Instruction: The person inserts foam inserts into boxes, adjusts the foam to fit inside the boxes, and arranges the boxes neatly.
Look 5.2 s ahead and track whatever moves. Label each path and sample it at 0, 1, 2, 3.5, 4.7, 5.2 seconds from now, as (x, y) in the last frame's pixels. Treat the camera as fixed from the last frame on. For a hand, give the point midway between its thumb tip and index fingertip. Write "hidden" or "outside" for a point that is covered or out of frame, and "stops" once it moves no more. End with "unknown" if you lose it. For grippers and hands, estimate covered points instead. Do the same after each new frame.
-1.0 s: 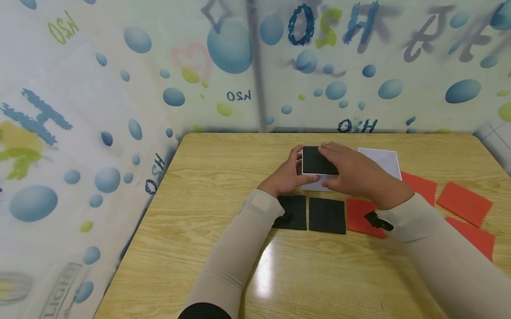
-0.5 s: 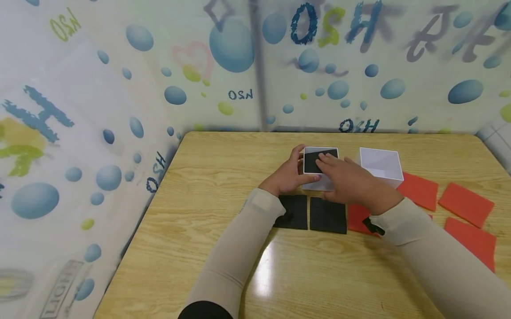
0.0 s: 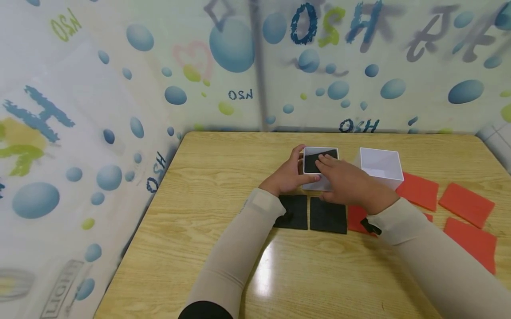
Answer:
right hand: (314, 181) (312, 177) (330, 211) (329, 217) stops

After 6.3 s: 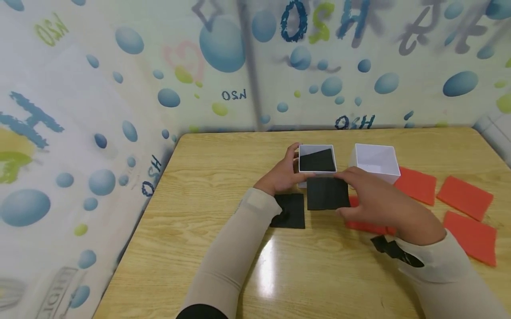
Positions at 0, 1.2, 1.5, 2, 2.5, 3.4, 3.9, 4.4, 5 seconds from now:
black foam sheet: (327, 193) (318, 155) (317, 156) stops
right hand: (330, 194) (322, 155) (319, 155) (319, 157) (313, 170) (309, 180) (309, 180) (308, 177) (295, 204)

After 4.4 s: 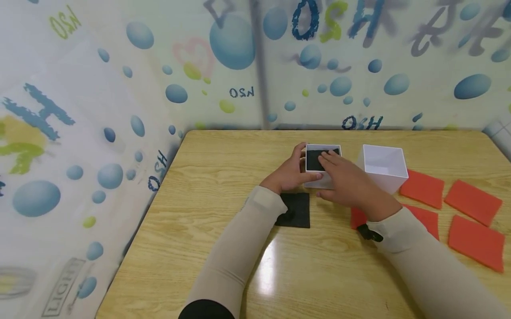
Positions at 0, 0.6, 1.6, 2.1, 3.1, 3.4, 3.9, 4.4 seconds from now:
right hand: (314, 177) (301, 204) (298, 214) (299, 214) (297, 214) (297, 213) (301, 213) (304, 211)

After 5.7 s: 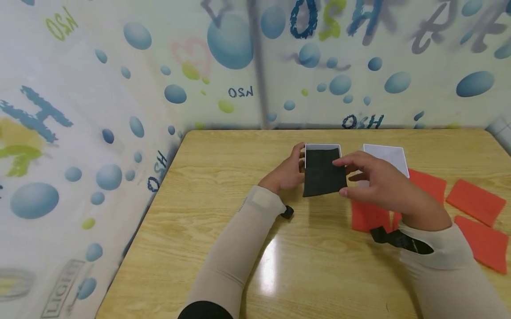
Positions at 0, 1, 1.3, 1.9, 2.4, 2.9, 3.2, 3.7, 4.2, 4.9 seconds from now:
black foam sheet: (325, 176) (324, 156) stops
right hand: (332, 177) (328, 154) (330, 153) (328, 159) (319, 173) (319, 175) (320, 173) (320, 179) stops

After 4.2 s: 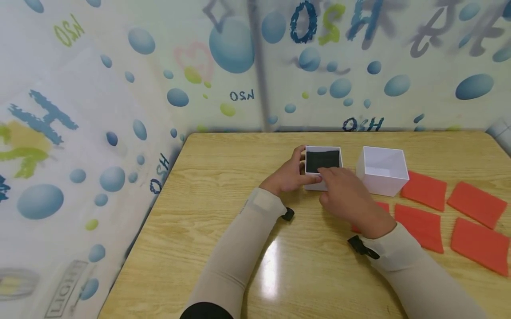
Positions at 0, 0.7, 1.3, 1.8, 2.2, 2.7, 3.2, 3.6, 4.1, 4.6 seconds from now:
red foam sheet: (382, 207) (382, 207) (382, 207) (382, 207) (382, 207) (382, 207) (382, 207) (382, 207) (382, 207) (373, 218)
left hand: (310, 161) (310, 161) (307, 157) (320, 136) (383, 138) (388, 150) (377, 156) (374, 159) (373, 159) unknown
right hand: (319, 183) (318, 182) (323, 177) (369, 191) (391, 193) (400, 191) (402, 194) (383, 210) (373, 217) (373, 219)

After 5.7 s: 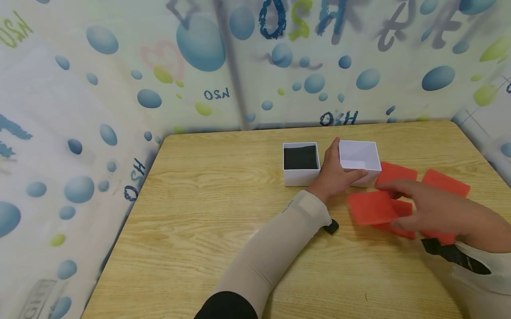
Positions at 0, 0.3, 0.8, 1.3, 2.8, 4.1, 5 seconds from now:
red foam sheet: (372, 208) (382, 190) (373, 166) (368, 153) (358, 158) stops
red foam sheet: (397, 221) (397, 221) (397, 221) (397, 221) (397, 221) (390, 216) (397, 190)
right hand: (379, 205) (389, 187) (381, 167) (376, 155) (368, 161) (400, 223) (412, 194)

